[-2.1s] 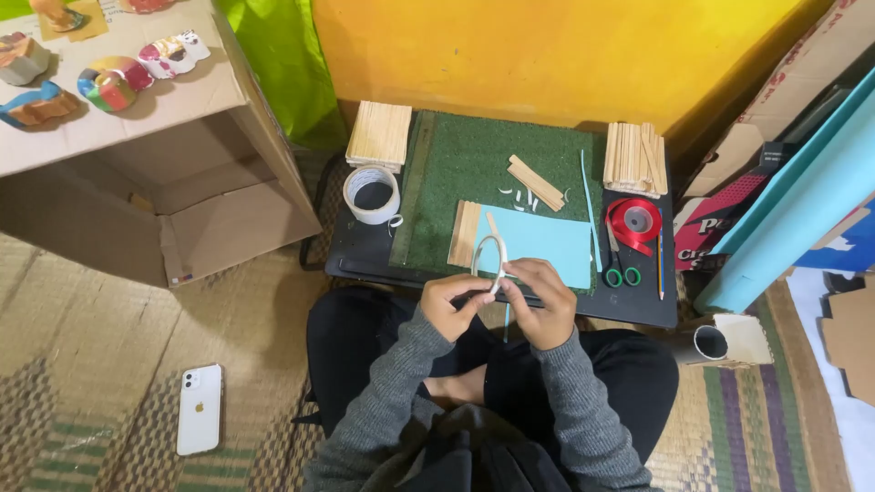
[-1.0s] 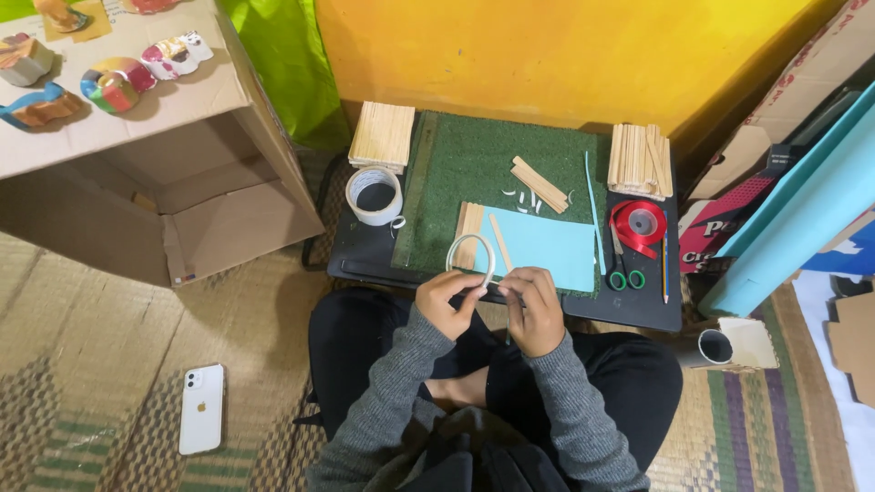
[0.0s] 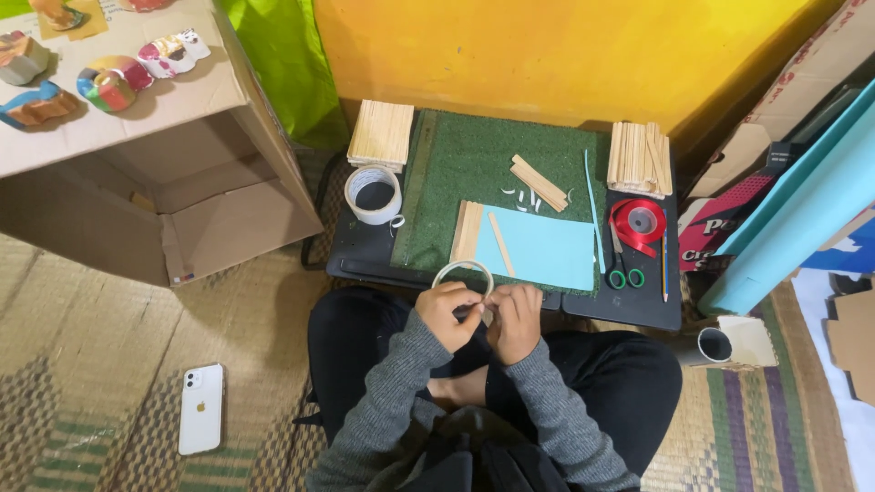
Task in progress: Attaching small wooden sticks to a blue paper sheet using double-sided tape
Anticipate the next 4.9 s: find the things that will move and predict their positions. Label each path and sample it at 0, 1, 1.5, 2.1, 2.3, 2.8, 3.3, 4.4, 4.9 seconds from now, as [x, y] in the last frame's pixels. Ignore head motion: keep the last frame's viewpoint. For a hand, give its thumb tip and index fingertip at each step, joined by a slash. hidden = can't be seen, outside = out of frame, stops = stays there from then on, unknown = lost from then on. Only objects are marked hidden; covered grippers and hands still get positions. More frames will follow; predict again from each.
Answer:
thin white double-sided tape roll: [462, 287] [425, 227] [430, 235] stops
short white tape strip: hidden hidden [524, 240] [527, 246] [520, 253] [520, 248] [523, 243] [545, 236] [542, 244]
left hand: [478, 304]/[481, 304] [448, 243]/[447, 237] [457, 248]/[457, 246] [455, 247]/[461, 244] [456, 248]/[461, 244] [463, 250]/[460, 243] [463, 249]/[460, 244] [460, 249]/[460, 244] [455, 247]/[459, 239]
right hand: [490, 295]/[483, 300] [503, 262]/[532, 234] [520, 266]/[523, 242] [526, 271]/[527, 249] [511, 278]/[520, 256] [511, 269]/[520, 248] [509, 266]/[524, 242] [532, 245]/[545, 232] [536, 244]/[543, 239]

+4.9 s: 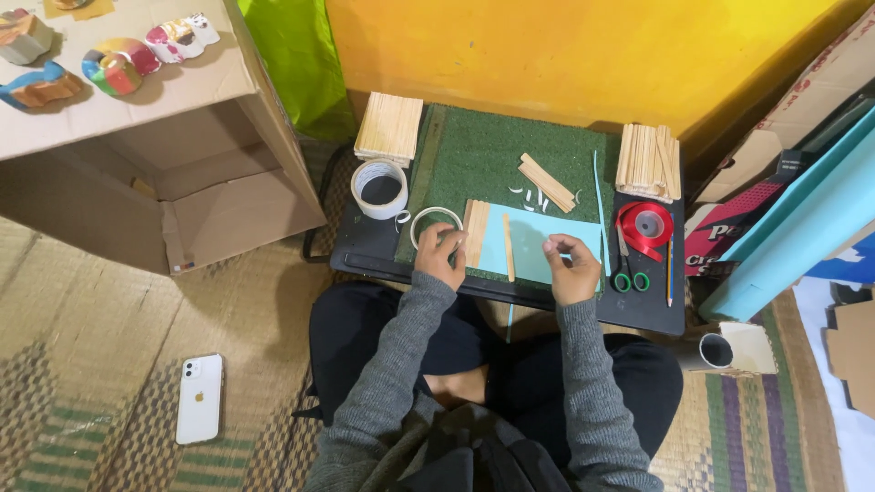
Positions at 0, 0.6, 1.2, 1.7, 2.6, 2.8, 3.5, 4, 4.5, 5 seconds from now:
short white tape strip: [550, 243] [506, 283] [505, 267] [547, 250] [524, 223] [518, 227] [503, 226] stops
left hand: [462, 244]/[466, 236] [504, 281]/[507, 274] [507, 266]/[496, 252] [509, 272]/[503, 260] [497, 261]/[496, 258] stops
right hand: [544, 243]/[551, 239] [498, 293]/[524, 261] [512, 271]/[514, 266] [545, 253]/[553, 250] [530, 220]/[536, 214] [521, 224]/[526, 219] [508, 228]/[506, 222] [507, 226]/[507, 221] [504, 228]/[506, 223] [504, 226]/[506, 212]

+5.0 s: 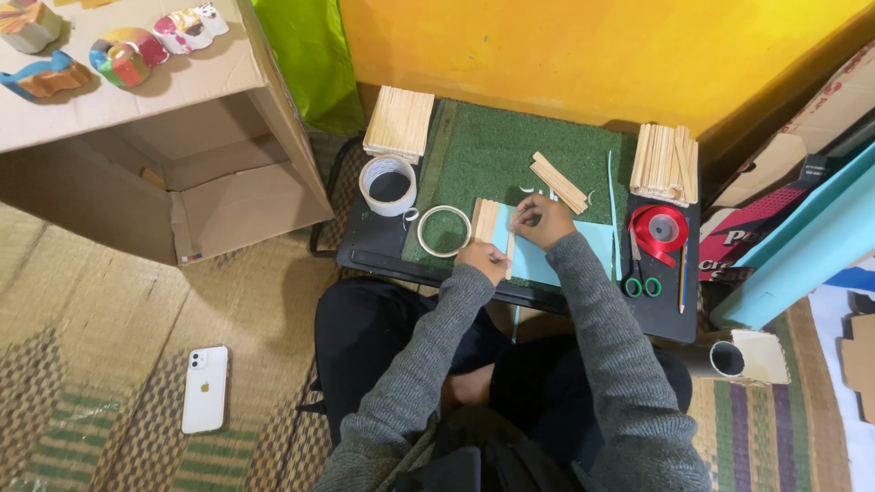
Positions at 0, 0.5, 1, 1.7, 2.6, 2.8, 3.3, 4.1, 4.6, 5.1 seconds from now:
thin white double-sided tape roll: [444, 231] [444, 231] [444, 231] [444, 231] [444, 231] [443, 235] [480, 248] [484, 262] stops
left hand: [504, 264]/[505, 262] [503, 264]/[505, 261] [506, 265]/[507, 262] [506, 265]/[504, 262] [503, 263]/[498, 266] [466, 258]/[461, 250] [474, 271]/[479, 268] [483, 290]/[486, 288] stops
right hand: [515, 227]/[518, 213] [514, 231]/[517, 195] [527, 241]/[513, 237] [518, 232]/[517, 234] [513, 257]/[510, 243] [512, 249]/[512, 245] [511, 258]/[509, 242] [501, 282]/[507, 275] [499, 282]/[510, 275] [502, 283]/[520, 280]

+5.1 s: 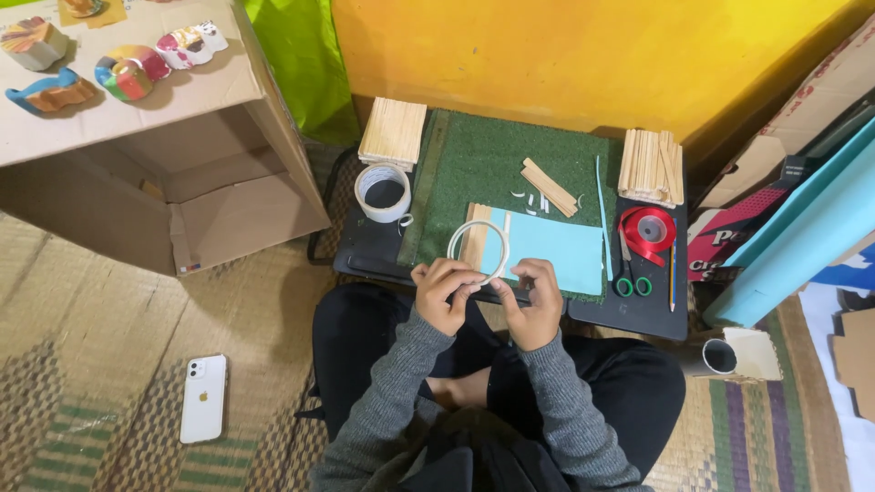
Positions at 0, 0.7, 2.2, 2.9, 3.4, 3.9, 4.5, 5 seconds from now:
thin white double-sided tape roll: [477, 251] [477, 251] [471, 262] [438, 221] stops
short white tape strip: hidden hidden hidden [535, 276] [511, 272] [500, 254] [512, 254] [506, 262]
left hand: [480, 282]/[484, 281] [483, 279]/[487, 277] [484, 284]/[479, 282] [451, 239]/[450, 242] [504, 271]/[507, 270] [493, 261]/[491, 261] [503, 264]/[501, 262] [504, 278]/[499, 271]
right hand: [495, 275]/[512, 272] [492, 286]/[536, 293] [489, 286]/[492, 292] [530, 275]/[534, 274] [518, 276]/[519, 271] [522, 259]/[535, 240] [519, 250]/[521, 248] [508, 260]/[511, 260]

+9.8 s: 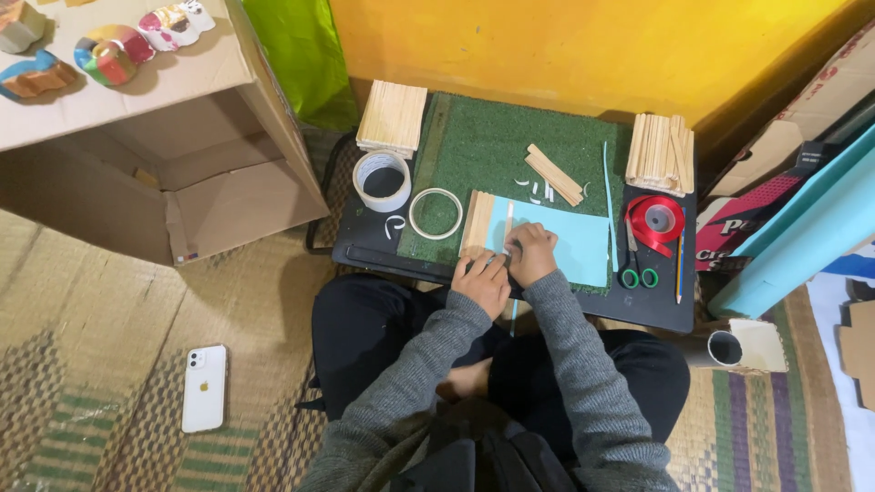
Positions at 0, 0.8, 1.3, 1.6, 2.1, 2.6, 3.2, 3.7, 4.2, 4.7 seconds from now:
wooden craft stick: [507, 234] [507, 233] [508, 231] [512, 217] [503, 209] stops
short white tape strip: [510, 215] [510, 215] [510, 214] [516, 194] [503, 185] [513, 187] [512, 189] [514, 189] [511, 187] [507, 186]
short white tape strip: hidden [504, 244] [505, 243] [506, 242] [503, 229] stops
left hand: [509, 274]/[504, 270] [505, 280]/[509, 265] [483, 246]/[483, 232] [504, 233]/[507, 230] [500, 233]/[499, 222] stops
right hand: [507, 244]/[508, 247] [519, 232]/[522, 229] [506, 247]/[516, 241] [509, 232]/[514, 224] [507, 236]/[515, 227] [501, 244]/[505, 235] stops

